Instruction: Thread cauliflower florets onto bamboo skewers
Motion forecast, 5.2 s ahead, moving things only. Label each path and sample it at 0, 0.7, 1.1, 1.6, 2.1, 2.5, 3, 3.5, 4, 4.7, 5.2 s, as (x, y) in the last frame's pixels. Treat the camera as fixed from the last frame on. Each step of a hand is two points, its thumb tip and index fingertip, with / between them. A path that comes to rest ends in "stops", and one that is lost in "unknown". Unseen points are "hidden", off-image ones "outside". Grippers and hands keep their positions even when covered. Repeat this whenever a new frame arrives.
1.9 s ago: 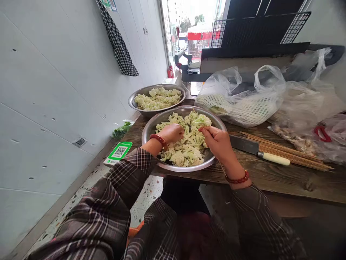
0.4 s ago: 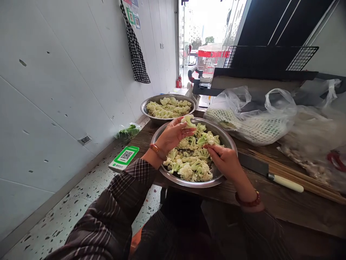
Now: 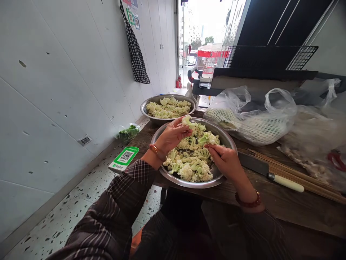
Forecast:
pale cauliflower floret: (188, 121) (186, 121) (187, 122) (187, 122) (186, 124) (185, 124) (188, 126) (187, 126) (187, 127) (193, 129) (190, 128)
left hand: (191, 126)/(189, 118) (191, 127)/(185, 118) (192, 127)/(187, 118) (192, 128)/(186, 117) (190, 126)/(185, 120) (191, 128)/(185, 121) (193, 132)/(188, 122) (192, 127)/(188, 126) (194, 128)/(190, 129) (199, 134)/(195, 133) (197, 129)/(194, 131)
right hand: (208, 149)/(204, 151) (207, 150)/(201, 151) (207, 150)/(202, 150) (207, 150)/(202, 151) (207, 150)/(202, 149) (207, 150)/(203, 153) (207, 150)/(204, 156) (207, 150)/(203, 154) (207, 151)/(205, 158) (207, 148)/(204, 150) (204, 150)/(200, 152)

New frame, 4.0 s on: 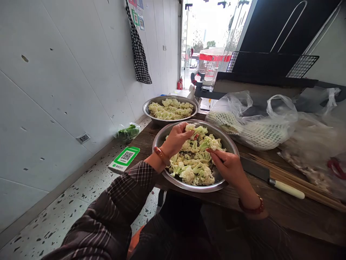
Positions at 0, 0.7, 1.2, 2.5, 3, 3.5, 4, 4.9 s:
bamboo skewer with cauliflower: (205, 144) (207, 143) (205, 143) (223, 142) (226, 144) (222, 143) (215, 146) (213, 147)
pale cauliflower floret: (191, 129) (197, 132) (194, 130) (216, 134) (219, 136) (215, 137) (208, 141) (205, 142)
left hand: (198, 131)/(194, 132) (203, 136)/(199, 135) (201, 132)/(197, 133) (213, 133)/(212, 131) (196, 137)/(198, 137) (197, 136)/(196, 137) (206, 126)/(201, 130) (201, 127)/(195, 132)
right hand: (210, 154)/(208, 161) (210, 151)/(206, 153) (207, 153)/(202, 155) (224, 150)/(219, 157) (227, 154)/(222, 160) (226, 154)/(221, 160) (218, 154)/(218, 165) (216, 156)/(218, 168)

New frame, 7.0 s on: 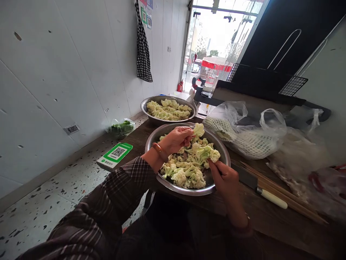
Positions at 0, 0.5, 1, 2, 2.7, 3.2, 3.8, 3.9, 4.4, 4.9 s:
bamboo skewer with cauliflower: (207, 154) (207, 153) (207, 153) (206, 151) (211, 149) (206, 150) (205, 142) (204, 142) (204, 138) (210, 138)
broad cauliflower floret: (198, 131) (199, 131) (201, 132) (202, 134) (211, 136) (205, 137) (204, 130) (203, 130) (206, 125) (214, 124)
left hand: (198, 132)/(189, 137) (195, 135)/(193, 140) (198, 139)/(195, 145) (202, 134)/(202, 142) (209, 139)/(210, 141) (208, 139)/(202, 142) (208, 138)/(207, 133) (208, 139)/(205, 134) (211, 133)/(207, 131) (219, 134)/(212, 133)
right hand: (210, 163)/(215, 178) (210, 163)/(216, 177) (209, 161)/(216, 177) (208, 165)/(203, 161) (211, 161)/(206, 158) (207, 161)/(202, 159) (204, 151)/(198, 149) (203, 151)/(198, 150) (206, 149)/(199, 151) (212, 149)/(201, 151)

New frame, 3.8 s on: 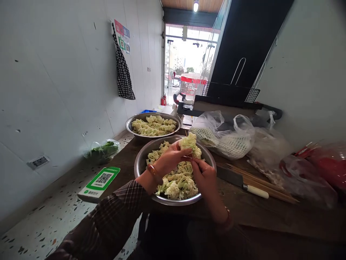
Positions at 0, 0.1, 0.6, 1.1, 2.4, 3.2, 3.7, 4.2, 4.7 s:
broad cauliflower floret: (189, 142) (188, 142) (190, 137) (196, 136) (192, 143) stops
left hand: (193, 148)/(192, 144) (193, 150)/(191, 145) (195, 144)/(191, 142) (201, 144)/(195, 143) (199, 151)/(192, 149) (197, 147)/(183, 140) (193, 141)/(186, 141) (192, 138)/(186, 142) (188, 140)/(185, 145)
right hand: (192, 161)/(187, 160) (191, 161)/(187, 160) (193, 158)/(187, 161) (198, 157)/(190, 161) (200, 164)/(191, 167) (195, 166)/(188, 170) (195, 166)/(187, 169) (194, 165)/(186, 171) (193, 167)/(189, 175)

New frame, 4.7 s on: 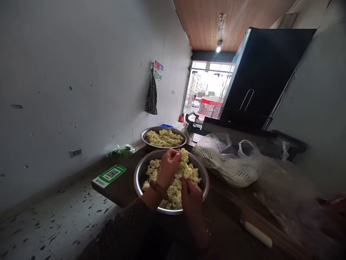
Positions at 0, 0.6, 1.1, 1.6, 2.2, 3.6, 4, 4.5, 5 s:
bamboo skewer with cauliflower: (183, 171) (185, 171) (190, 170) (195, 169) (197, 169) (184, 172) stops
pale cauliflower floret: hidden hidden hidden (190, 162) (193, 162) (180, 166) stops
broad cauliflower floret: (184, 155) (185, 158) (192, 158) (197, 158) (202, 159) (186, 161) stops
left hand: (182, 153)/(179, 157) (182, 156)/(182, 160) (181, 154)/(180, 156) (180, 160)/(178, 161) (178, 172)/(178, 174) (178, 149)/(178, 145) stops

